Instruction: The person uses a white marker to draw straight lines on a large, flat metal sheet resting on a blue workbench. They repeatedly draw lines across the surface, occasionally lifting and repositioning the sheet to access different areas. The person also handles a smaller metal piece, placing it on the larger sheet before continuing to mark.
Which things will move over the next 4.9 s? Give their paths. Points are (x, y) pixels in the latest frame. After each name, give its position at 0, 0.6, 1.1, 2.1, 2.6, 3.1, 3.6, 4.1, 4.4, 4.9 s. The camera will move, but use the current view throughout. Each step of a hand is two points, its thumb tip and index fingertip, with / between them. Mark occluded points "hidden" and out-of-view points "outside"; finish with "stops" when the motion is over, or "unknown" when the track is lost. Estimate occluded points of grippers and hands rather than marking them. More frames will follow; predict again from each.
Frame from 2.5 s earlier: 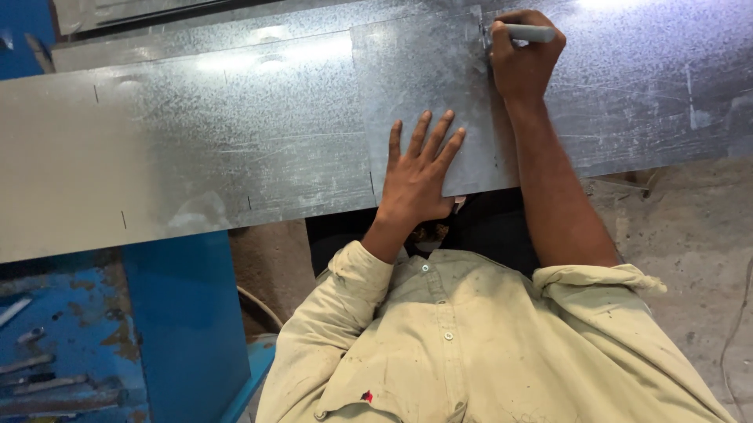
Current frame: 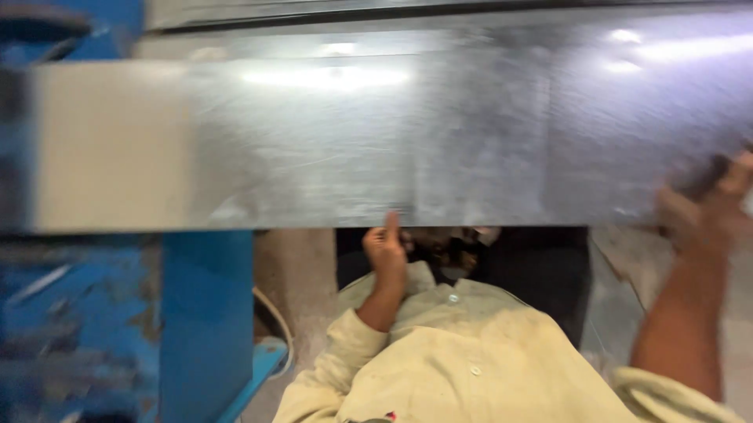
white-grey marker pen: hidden (626, 184) (597, 184) (544, 210) (545, 210) (547, 210) (545, 209) (548, 203) (559, 201) (554, 197)
small rectangular metal plate: (480, 139) (480, 139) (396, 129) (504, 127) (490, 123) (490, 120) (491, 122) (493, 119) (488, 118) (487, 113)
long galvanized metal sheet: (435, 139) (410, 135) (376, 119) stops
left hand: (392, 213)/(399, 236) (293, 209)/(309, 226) (353, 136)/(315, 124) (455, 193)/(428, 152) (430, 222)/(423, 160) (433, 219)/(422, 158) (432, 216)/(417, 160) (433, 206)/(419, 150) stops
right hand: (729, 141)/(752, 133) (612, 169)/(624, 154) (585, 160)/(585, 147) (509, 230)/(528, 184) (515, 218)/(523, 190) (510, 220)/(525, 192) (513, 220)/(526, 192) (508, 216)/(529, 187) (511, 212)/(539, 182) (510, 209)/(536, 184)

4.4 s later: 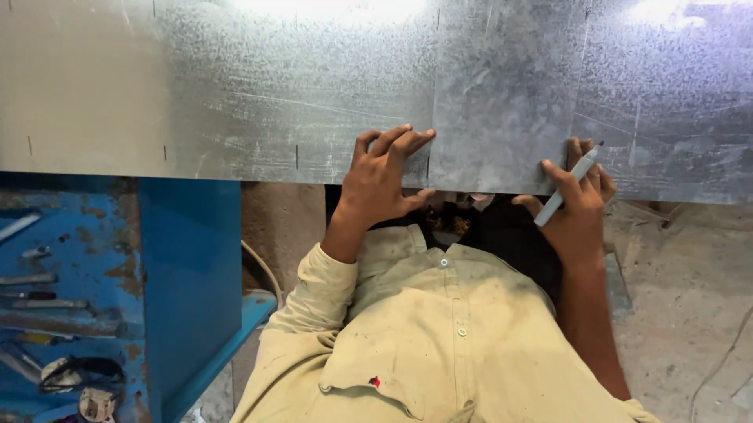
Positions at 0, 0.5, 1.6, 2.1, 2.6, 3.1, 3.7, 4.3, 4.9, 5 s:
white-grey marker pen: (567, 186) (561, 181) (562, 184) (562, 184) (565, 184) (579, 198) (578, 198) (576, 195) stops
small rectangular metal plate: (506, 94) (502, 92) (503, 91) (503, 91) (504, 93) (502, 95) (504, 99) (501, 99) (484, 96) (486, 94)
right hand: (514, 195)/(546, 164) (514, 192)/(543, 165) (516, 192)/(540, 164) (516, 192)/(541, 165) (517, 192)/(543, 165) (542, 192)/(555, 179) stops

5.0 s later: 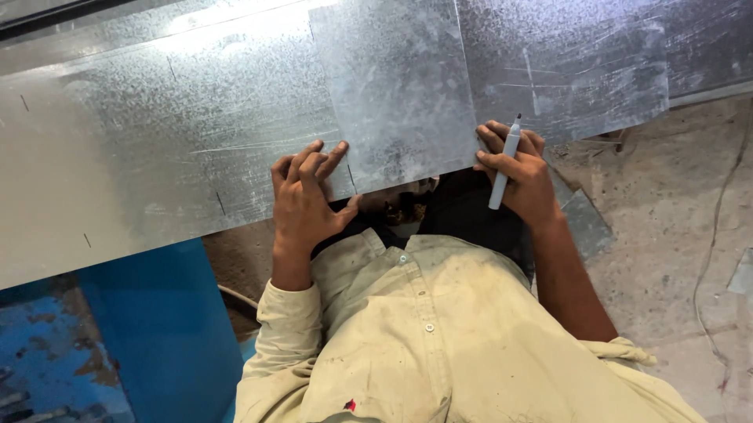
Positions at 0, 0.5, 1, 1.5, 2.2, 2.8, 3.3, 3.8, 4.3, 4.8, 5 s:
white-grey marker pen: (505, 165) (506, 164) (514, 165) (548, 66) (516, 167) (518, 176) (519, 173) (502, 13) (493, 5) outside outside
small rectangular metal plate: (400, 89) (399, 93) (401, 96) (387, 91) (404, 101) (400, 106) (399, 106) (414, 98) (401, 94) stops
left hand: (361, 191)/(331, 145) (363, 193)/(332, 145) (366, 196)/(344, 144) (400, 187)/(346, 116) (368, 214)/(349, 141) (358, 206)/(349, 141) (359, 206)/(347, 141) (443, 196)/(420, 106) (445, 185)/(429, 106) stops
right hand: (475, 166)/(478, 155) (478, 166)/(480, 155) (479, 172)/(488, 155) (554, 44)/(529, 35) (484, 171)/(490, 153) (485, 175)/(488, 166) (483, 179)/(490, 158) outside outside unknown

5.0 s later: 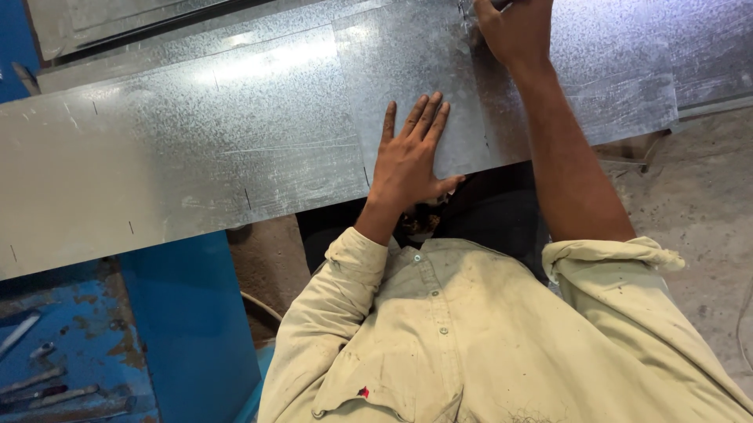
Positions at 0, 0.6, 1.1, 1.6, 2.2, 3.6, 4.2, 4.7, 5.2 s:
white-grey marker pen: (499, 2) (537, 154) (529, 158) (684, 78) (664, 88) (539, 149) (537, 168) (538, 167) (537, 161)
small rectangular metal plate: (413, 94) (412, 91) (409, 95) (413, 99) (413, 99) (408, 123) (435, 107) (441, 95) (442, 91)
long galvanized metal sheet: (312, 121) (312, 121) (312, 121) (312, 121) (308, 123) (236, 144) stops
left hand: (462, 180)/(444, 104) (460, 179)/(443, 100) (459, 178)/(440, 100) (413, 199)/(414, 137) (309, 205)/(317, 181) (381, 134)/(343, 118) (400, 202)/(387, 149) (409, 201)/(376, 120) (410, 196)/(397, 134)
right hand: outside/(488, 2) (515, 136)/(517, 135) (507, 142)/(506, 141) (665, 65)/(677, 45) (655, 79)/(657, 62) (498, 171)/(513, 122) (489, 187)/(511, 155) (487, 177)/(515, 155) (488, 176)/(513, 151)

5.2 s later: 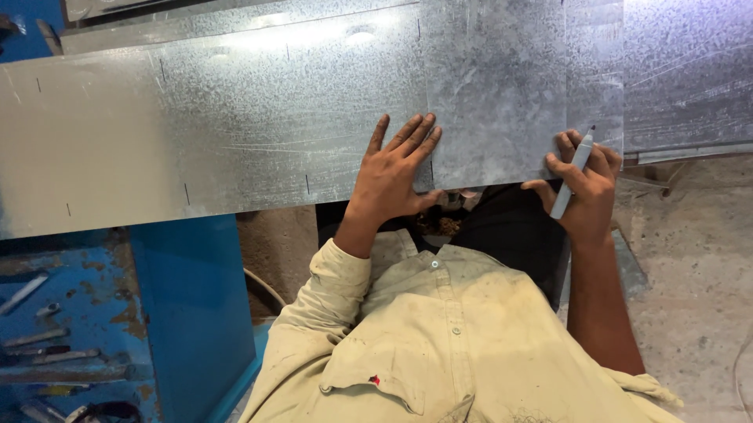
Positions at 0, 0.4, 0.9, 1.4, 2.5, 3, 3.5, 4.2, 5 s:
white-grey marker pen: (572, 174) (570, 178) (581, 175) (587, 181) (583, 176) (584, 177) (586, 177) (689, 129) (597, 22)
small rectangular metal plate: (498, 90) (496, 93) (495, 92) (497, 88) (508, 86) (494, 90) (497, 88) (512, 84) (516, 91)
right hand: (521, 183)/(549, 162) (519, 182)/(549, 162) (533, 180)/(555, 159) (552, 177)/(559, 167) (549, 174)/(555, 166) (550, 175)/(556, 165) (552, 171)/(560, 168) (713, 129)/(684, 95) (575, 8)/(576, 6)

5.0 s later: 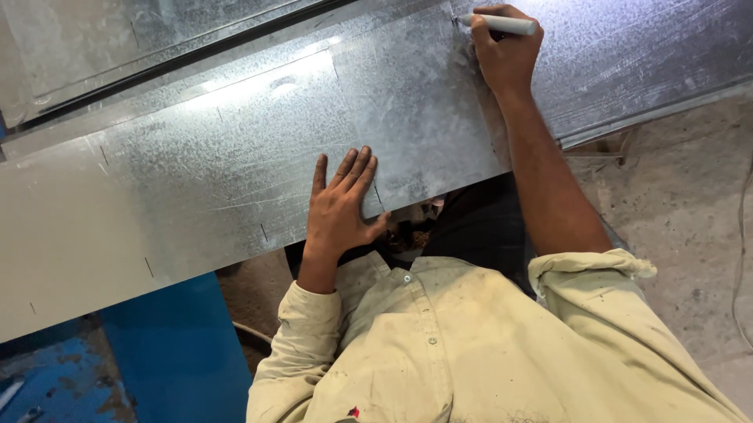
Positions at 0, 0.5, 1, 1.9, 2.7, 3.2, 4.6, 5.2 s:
white-grey marker pen: (498, 24) (497, 11) (535, 110) (537, 148) (443, 212) (346, 297) (362, 299) (363, 266)
small rectangular metal plate: (424, 108) (419, 104) (416, 102) (411, 101) (392, 136) (242, 239) outside outside
small grey marker cap: (28, 411) (28, 411) (28, 411) (28, 411) (28, 411) (28, 411) hidden (109, 360)
left hand: (384, 210)/(373, 157) (384, 210)/(372, 156) (384, 207)/(372, 154) (384, 204)/(372, 151) (379, 241)/(353, 209) (249, 288)/(256, 278) (99, 401)/(63, 399) (127, 349)/(106, 352)
right hand: (475, 15)/(476, 13) (476, 13)/(472, 10) (516, 97)/(515, 97) (519, 142)/(520, 139) (422, 201)/(413, 202) (334, 308)/(319, 306) (360, 310)/(344, 308) (351, 272)/(329, 269)

